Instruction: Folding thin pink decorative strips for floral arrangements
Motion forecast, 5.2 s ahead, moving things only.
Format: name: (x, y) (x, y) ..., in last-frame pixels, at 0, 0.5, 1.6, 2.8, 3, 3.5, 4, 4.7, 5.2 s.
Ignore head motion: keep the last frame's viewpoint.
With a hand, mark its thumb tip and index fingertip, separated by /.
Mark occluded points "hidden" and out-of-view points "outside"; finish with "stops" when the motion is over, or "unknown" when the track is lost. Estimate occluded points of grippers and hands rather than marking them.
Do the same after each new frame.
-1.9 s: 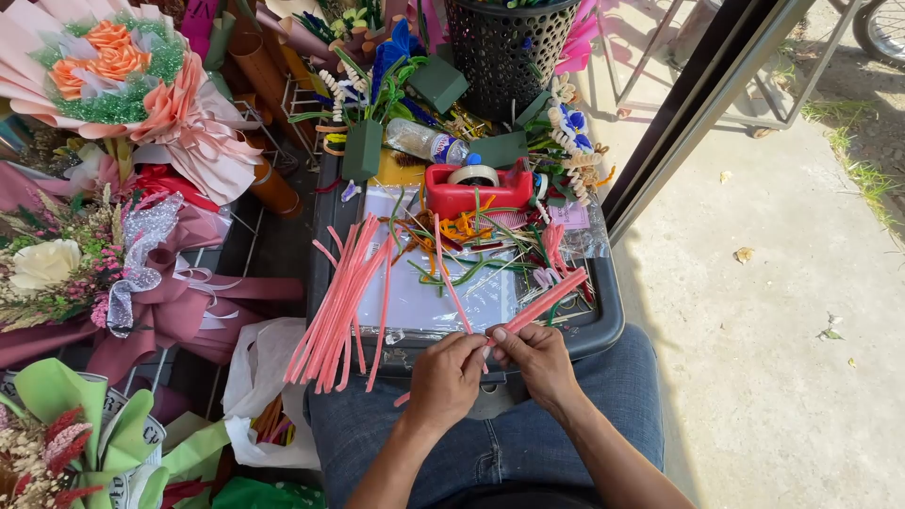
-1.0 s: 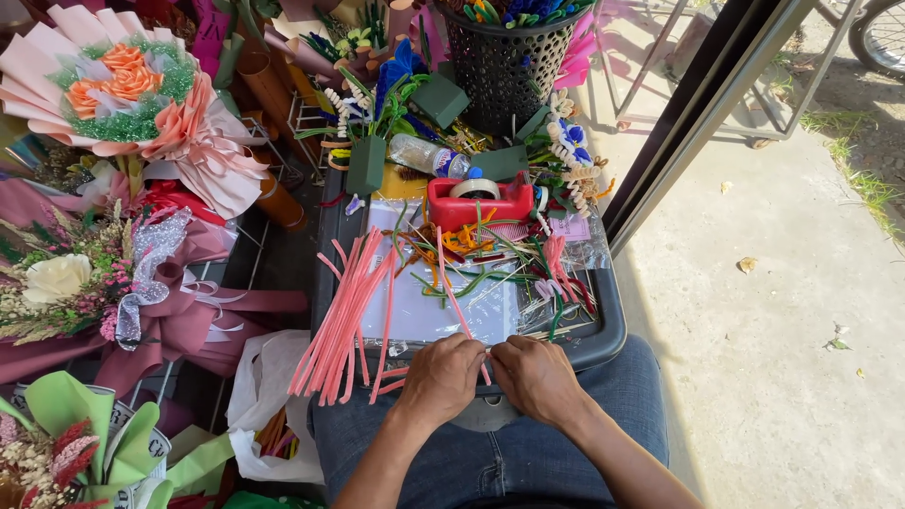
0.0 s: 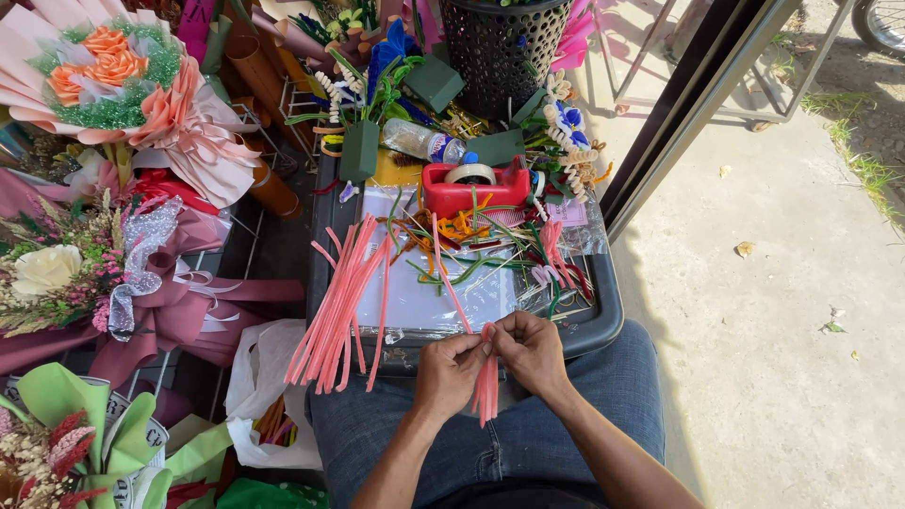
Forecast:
bunch of folded pink strips: (488, 370) (489, 371) (476, 358) (479, 375) (481, 373) (486, 371) (467, 371) (419, 360) (402, 350)
left hand: (490, 345)/(496, 340) (486, 342)/(488, 346) (472, 342)/(475, 355) (459, 334)/(474, 338) (464, 331)/(481, 334) (478, 344)/(481, 332) (469, 345)/(482, 336) (411, 333)/(420, 323) (400, 316)/(404, 312)
right hand: (487, 326)/(491, 339) (486, 332)/(479, 334) (475, 362)/(467, 329) (476, 363)/(465, 373) (476, 363)/(470, 369) (479, 355)/(475, 359) (482, 356)/(481, 364) (469, 338)/(464, 339) (465, 355)/(459, 350)

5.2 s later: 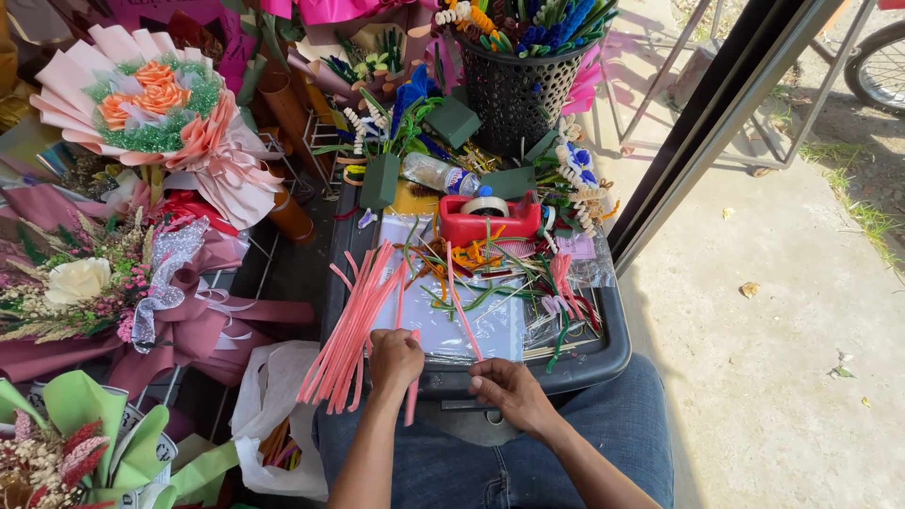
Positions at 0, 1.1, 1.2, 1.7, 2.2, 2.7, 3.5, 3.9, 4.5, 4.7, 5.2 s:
bunch of folded pink strips: (412, 373) (455, 389) (459, 387) (464, 389) (459, 376) (458, 376) (466, 387) (467, 389) (472, 385) (488, 380) (483, 368)
single pink strip: (397, 331) (517, 331) (502, 341) (491, 343) stops
left hand: (412, 339)/(415, 336) (450, 363)/(457, 349) (452, 356)/(460, 346) (458, 360)/(455, 352) (472, 370)/(465, 364) (469, 371)/(466, 375) (459, 360)/(449, 353) (469, 361)/(458, 353) (477, 364)/(464, 352) (487, 364)/(475, 358) (473, 376)/(472, 365)
right hand: (475, 379)/(469, 375) (519, 328)/(507, 333) (502, 339)/(495, 343) (459, 357)/(455, 355) (471, 355)/(467, 359) (475, 352)/(471, 362) (472, 357)/(463, 368) (467, 372)/(471, 383) (476, 388)/(472, 388) (466, 382)/(471, 394) (475, 363)/(474, 367)

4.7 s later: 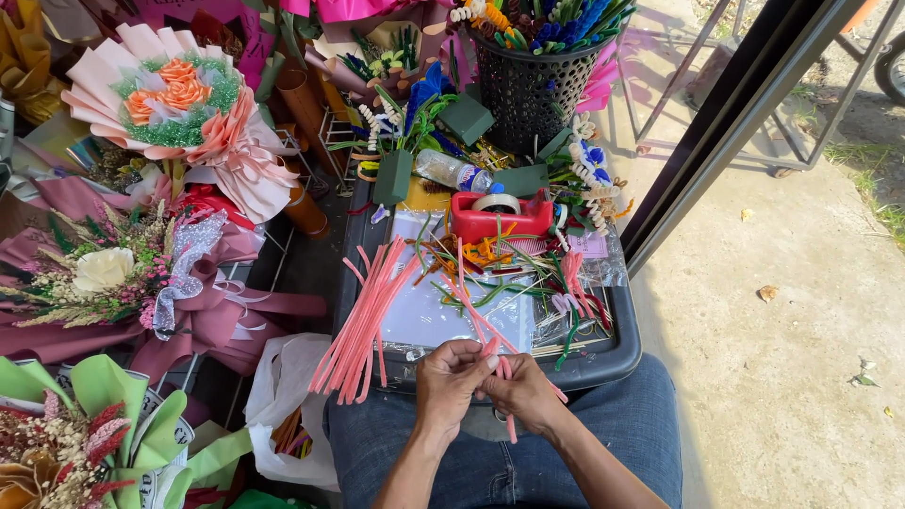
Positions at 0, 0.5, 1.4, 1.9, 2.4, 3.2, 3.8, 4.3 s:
bunch of folded pink strips: (496, 375) (492, 363) (483, 374) (484, 362) (481, 360) (497, 365) (474, 363) (480, 368)
left hand: (495, 359)/(484, 352) (482, 370)/(481, 359) (461, 369)/(450, 389) (474, 368)/(481, 369) (472, 372)/(479, 378) (489, 369)/(490, 392) (473, 355)/(481, 363) (476, 356)/(483, 373)
right hand: (475, 376)/(479, 388) (484, 357)/(483, 361) (491, 377)/(479, 368) (491, 356)/(506, 388) (493, 357)/(490, 370) (483, 345)/(484, 361) (480, 373)/(474, 345) (498, 379)/(488, 371)

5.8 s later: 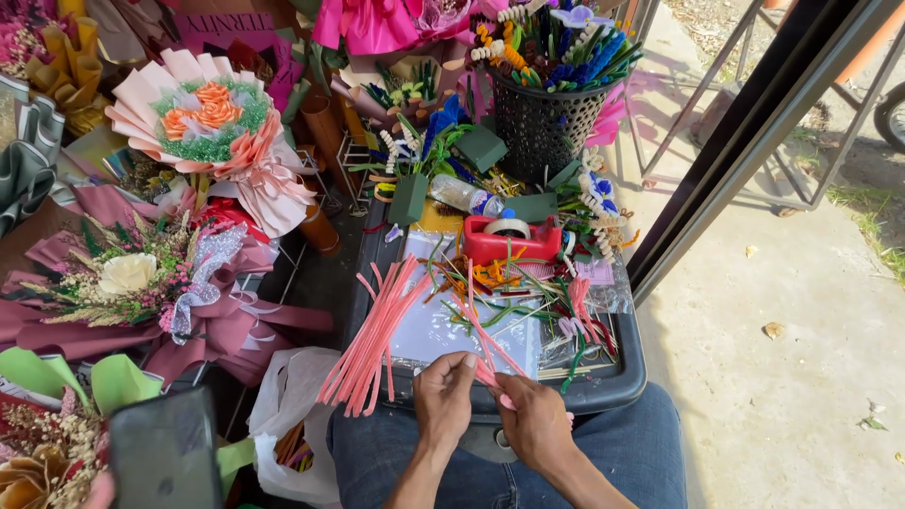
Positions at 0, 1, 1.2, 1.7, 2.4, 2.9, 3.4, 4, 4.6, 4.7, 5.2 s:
left hand: (473, 358)/(478, 362) (491, 382)/(492, 387) (490, 380)/(494, 381) (489, 370)/(494, 373) (490, 363)/(496, 372) (481, 362)/(487, 369) (490, 361)/(506, 371) (466, 348)/(482, 356) (517, 383)/(511, 381) (515, 378)/(519, 380) (515, 382)/(518, 389)
right hand: (495, 391)/(493, 377) (497, 381)/(499, 388) (495, 380)/(497, 388) (495, 383)/(491, 377) (500, 380)/(494, 380) (491, 385)/(489, 388) (487, 390)/(489, 410) (498, 372)/(496, 387) (517, 336)/(496, 340) (514, 340)/(491, 342) (508, 349)/(489, 345)

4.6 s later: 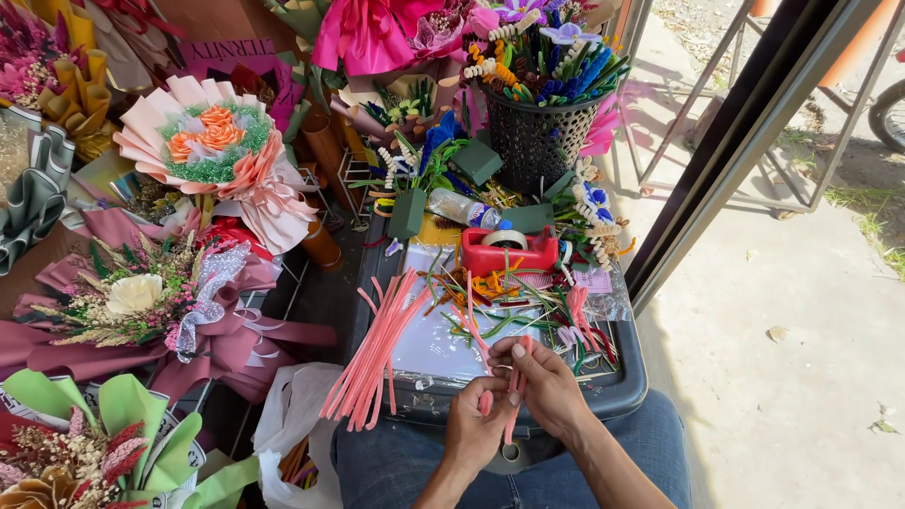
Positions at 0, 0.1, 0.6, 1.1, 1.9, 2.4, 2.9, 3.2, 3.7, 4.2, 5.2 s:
bunch of folded pink strips: (506, 389) (503, 385) (501, 379) (498, 391) (496, 387) (492, 387) (484, 392) (489, 394) (487, 397) (489, 398) (479, 396)
left hand: (518, 392)/(512, 390) (515, 388)/(520, 389) (515, 391)/(519, 399) (509, 391)/(513, 397) (498, 401)/(503, 401) (478, 396)/(467, 412) (476, 391)/(459, 412) (492, 394)/(497, 392) (495, 391)/(490, 420) (498, 396)/(499, 420) (486, 381)/(491, 413)
right hand: (515, 346)/(495, 350) (512, 349)/(490, 352) (507, 359)/(489, 355) (504, 385)/(504, 389) (505, 376)/(509, 386) (502, 392)/(501, 366) (505, 390)/(509, 408) (504, 381)/(502, 393) (493, 379)/(489, 395) (495, 387)/(493, 402) (504, 404)/(491, 383)

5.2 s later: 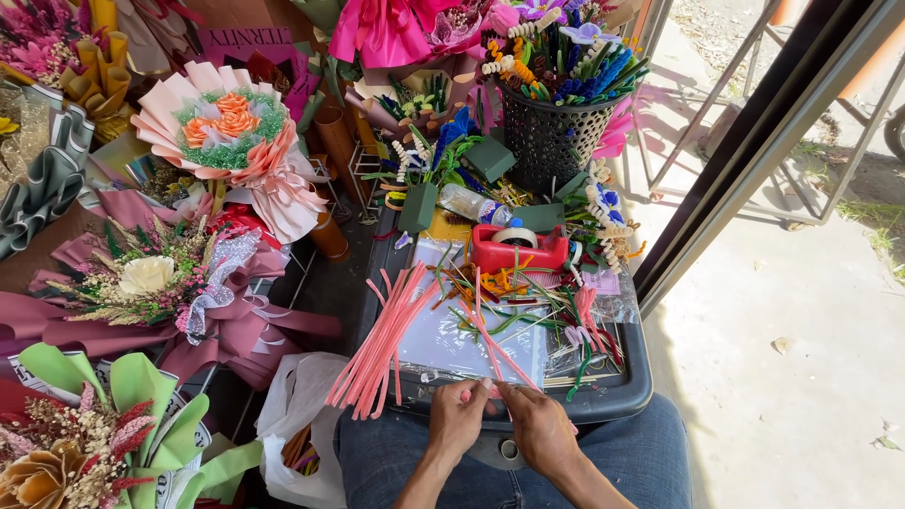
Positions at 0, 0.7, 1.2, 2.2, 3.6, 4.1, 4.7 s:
left hand: (492, 377)/(495, 409) (489, 388)/(471, 419) (500, 388)/(506, 402) (500, 387)/(507, 385) (504, 398)/(509, 376) (500, 400)/(509, 377) (496, 400)/(505, 388)
right hand: (508, 401)/(496, 380) (506, 404)/(499, 396) (494, 400)/(508, 432) (493, 405)/(498, 424) (496, 422)/(505, 414) (499, 420)/(506, 415) (502, 405)/(503, 407)

